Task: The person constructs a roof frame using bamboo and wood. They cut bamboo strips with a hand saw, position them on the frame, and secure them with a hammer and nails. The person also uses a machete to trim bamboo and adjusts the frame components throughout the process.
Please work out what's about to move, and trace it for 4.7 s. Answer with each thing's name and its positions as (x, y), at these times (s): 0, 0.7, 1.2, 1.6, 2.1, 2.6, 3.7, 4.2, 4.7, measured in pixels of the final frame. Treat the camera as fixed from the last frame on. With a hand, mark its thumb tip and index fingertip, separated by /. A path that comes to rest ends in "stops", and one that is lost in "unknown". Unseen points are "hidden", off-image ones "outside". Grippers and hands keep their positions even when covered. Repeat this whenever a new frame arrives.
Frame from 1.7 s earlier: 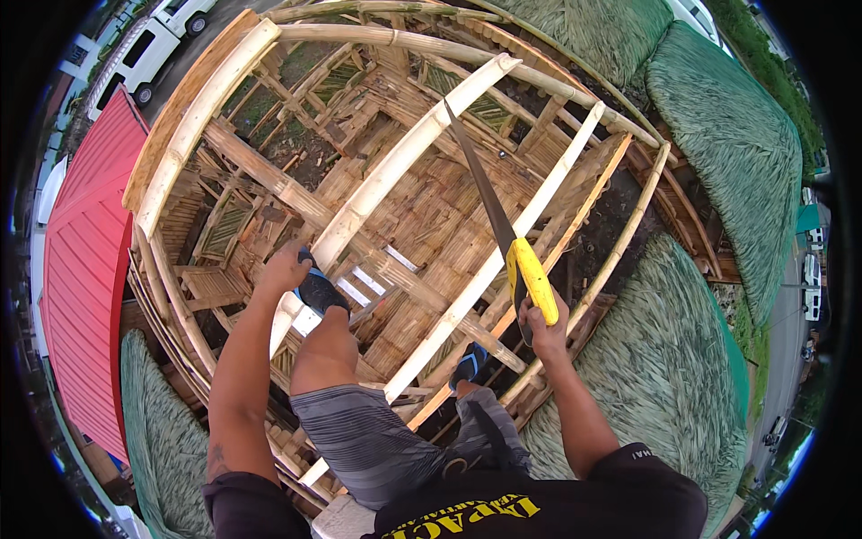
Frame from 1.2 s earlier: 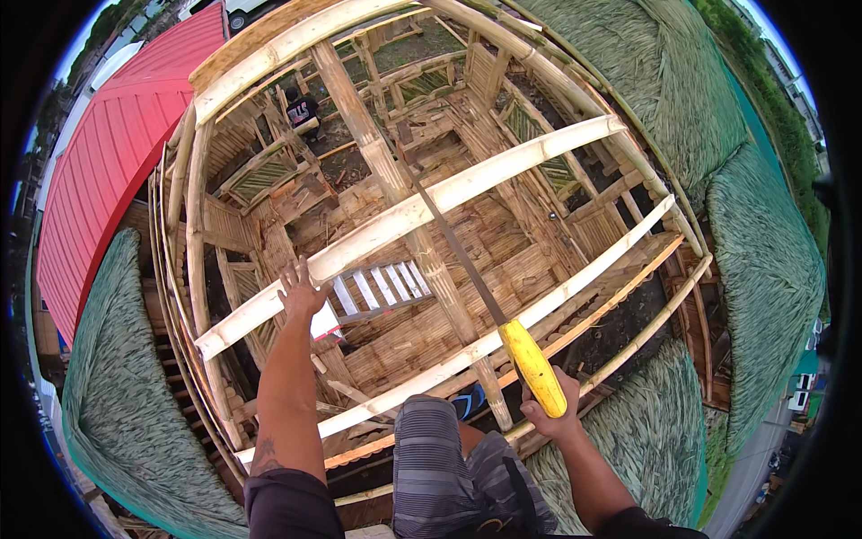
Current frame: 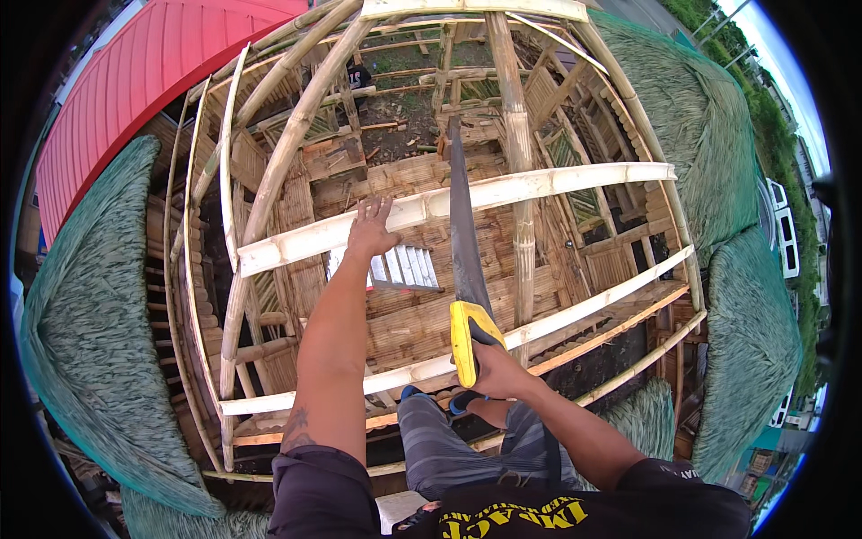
hand saw with yellow and black handle: (466, 263) outside outside outside outside outside outside stops
left hand: (398, 238)/(387, 198) (381, 77)/(372, 37) outside outside outside outside (332, 74)/(323, 67) (361, 376)/(356, 372) (348, 397)/(337, 396)
right hand: (455, 380)/(456, 353) (335, 7)/outside (405, 13)/(419, 4) (440, 40)/(446, 39) (435, 64)/(442, 67) (440, 80)/(445, 84) (379, 127)/(385, 127) (323, 270)/(304, 234) (342, 362)/(343, 347)

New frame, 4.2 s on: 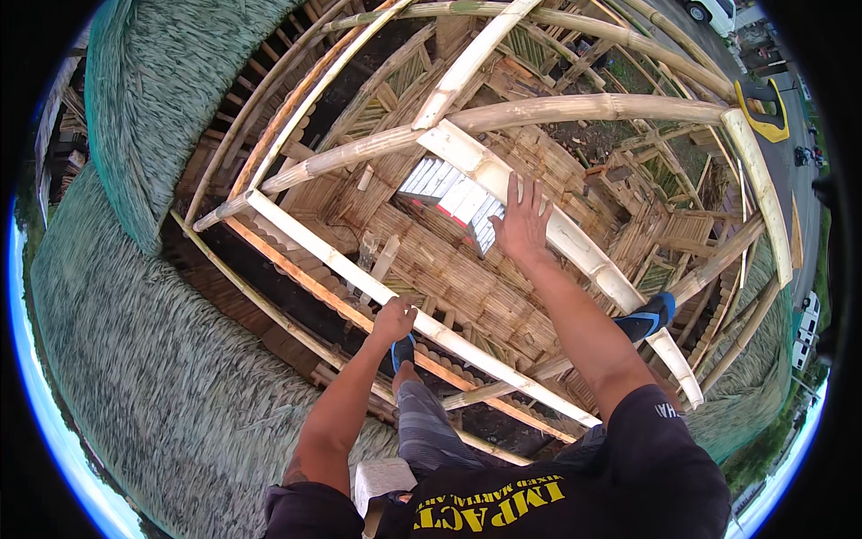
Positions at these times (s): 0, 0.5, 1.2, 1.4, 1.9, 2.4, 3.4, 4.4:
long green split bamboo strip: (377, 251) (377, 251) (377, 251) (377, 251) (377, 251) (379, 258) (380, 289) (382, 256)
left hand: (415, 309)/(412, 300) (374, 298)/(364, 285) (372, 279)/(352, 265) (356, 293)/(354, 283) (368, 275)/(361, 260) (382, 251)/(370, 234) (383, 303)/(378, 286) (361, 297)/(356, 285)
right hand: (492, 220)/(512, 178) (409, 281)/(418, 267) (411, 324)/(433, 310) (399, 311)/(419, 299) (368, 281)/(378, 278) (369, 279)/(377, 277) (377, 270)/(383, 273) (392, 256)/(395, 249)

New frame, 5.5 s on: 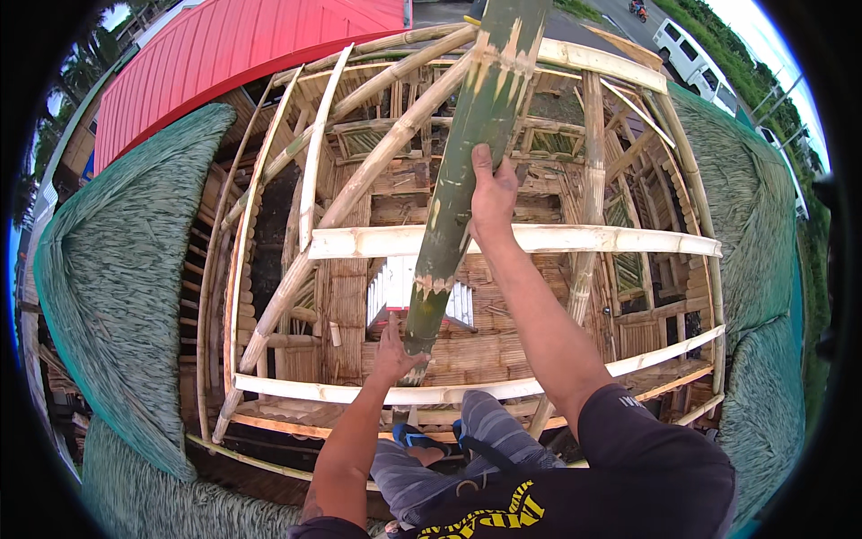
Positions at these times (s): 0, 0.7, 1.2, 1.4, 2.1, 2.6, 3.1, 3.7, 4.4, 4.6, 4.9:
long green split bamboo strip: (461, 182) (609, 176) (581, 204) (543, 238) (474, 206) (464, 204) stops
long green split bamboo strip: (409, 386) (409, 386) (409, 386) (409, 386) (409, 386) (409, 386) (400, 391) (414, 385) (407, 260) (409, 209) (441, 161)
left hand: (430, 348)/(392, 306) (486, 325)/(465, 280) (404, 276)/(372, 246) (362, 281)/(339, 248) (351, 235)/(340, 200) (387, 376)/(381, 365) (391, 378)/(389, 374) (392, 379)/(387, 376) (393, 258)/(381, 252) (389, 141)/(371, 117) (435, 331)/(422, 317)
right hand: (480, 153)/(469, 156) (654, 160)/(622, 144) (652, 182)/(623, 174) (586, 225)/(556, 225) (507, 227)/(521, 192) (422, 338)/(423, 330) (405, 365)/(402, 349) (419, 368)/(417, 368) (418, 361)/(425, 325) (412, 322)/(416, 308) (470, 118)/(458, 114)

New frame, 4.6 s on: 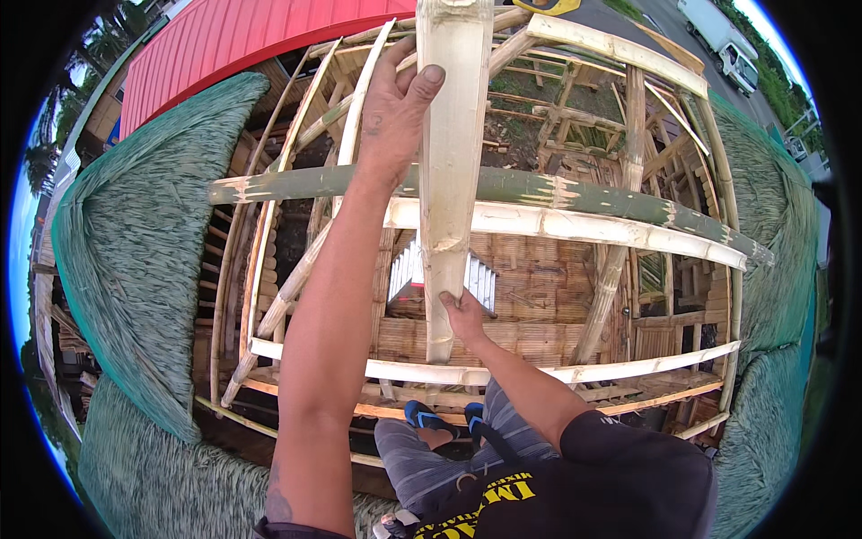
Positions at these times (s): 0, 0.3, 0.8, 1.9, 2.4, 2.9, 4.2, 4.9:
long green split bamboo strip: (450, 182) (486, 138) (634, 147) (567, 190) (515, 151) (471, 145) hidden hidden
left hand: (444, 106)/(422, 83) (464, 309)/(451, 293) (663, 184)/(621, 111) (388, 220)/(394, 181) (420, 170)/(414, 122) (416, 337)/(402, 314) (394, 411)/(388, 404) (389, 427)/(382, 425)
right hand: (442, 297)/(446, 284) (524, 94)/(509, 90) (533, 247)/(564, 233) (608, 174)/(616, 208) (563, 174)/(579, 167) (564, 171)/(583, 157) (357, 367)/(347, 347) (366, 372)/(351, 356)

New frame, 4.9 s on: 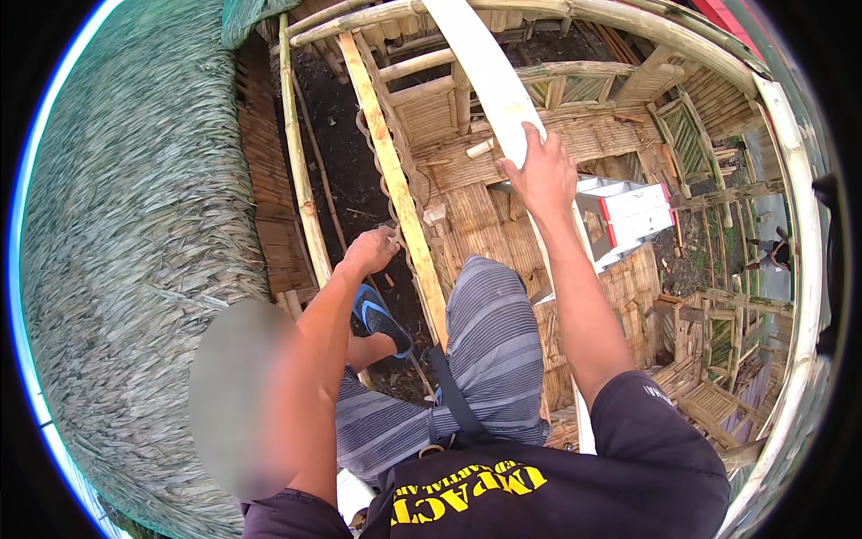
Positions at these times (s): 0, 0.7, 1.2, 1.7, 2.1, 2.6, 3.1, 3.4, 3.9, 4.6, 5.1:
left hand: (395, 244)/(391, 232) (448, 245)/(441, 239) (451, 223)/(448, 220) (418, 210)/(416, 215) (378, 183)/(374, 179) (411, 160)/(407, 142) (409, 160)/(405, 145) (406, 160)/(402, 144) (407, 164)/(402, 148) (376, 146)/(371, 140) (418, 206)/(421, 203)
right hand: (508, 162)/(532, 124) (497, 144)/(527, 98) (503, 131)/(523, 77) (500, 126)/(519, 79) (504, 116)/(510, 97) (444, 155)/(446, 151) (430, 114)/(436, 104) (480, 87)/(497, 48) (474, 74)/(489, 58) (481, 61)/(485, 53) (373, 168)/(362, 160)

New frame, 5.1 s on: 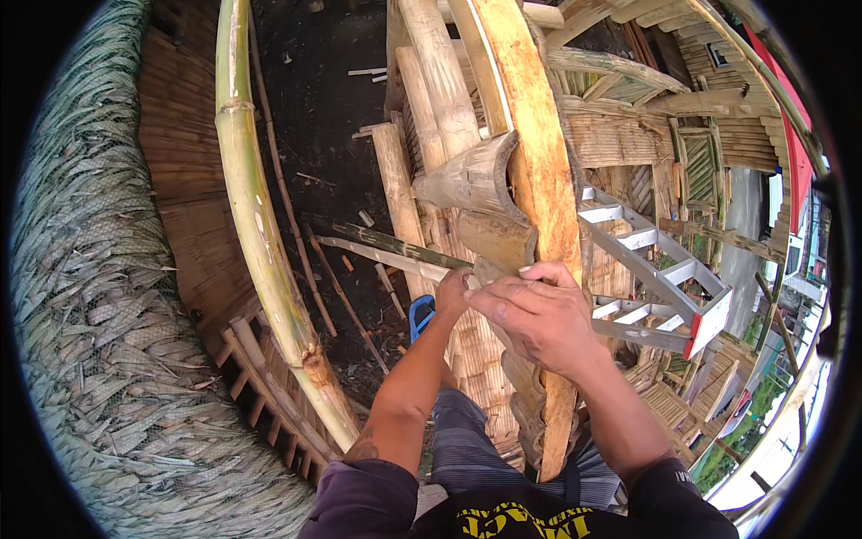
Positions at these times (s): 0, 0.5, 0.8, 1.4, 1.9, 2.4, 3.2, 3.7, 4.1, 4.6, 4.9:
narrow green-brown split bamboo strip: (393, 245) (402, 250) (387, 263) (390, 287) (443, 173) hidden hidden hidden hidden hidden hidden
left hand: (468, 275)/(472, 268) (479, 272)/(480, 267) (422, 282)/(432, 273) (360, 339)/(368, 318) (428, 347)/(405, 293) unknown
right hand: (497, 321)/(476, 300) (499, 321)/(478, 302) (501, 305)/(478, 294) (398, 374)/(389, 333) unknown

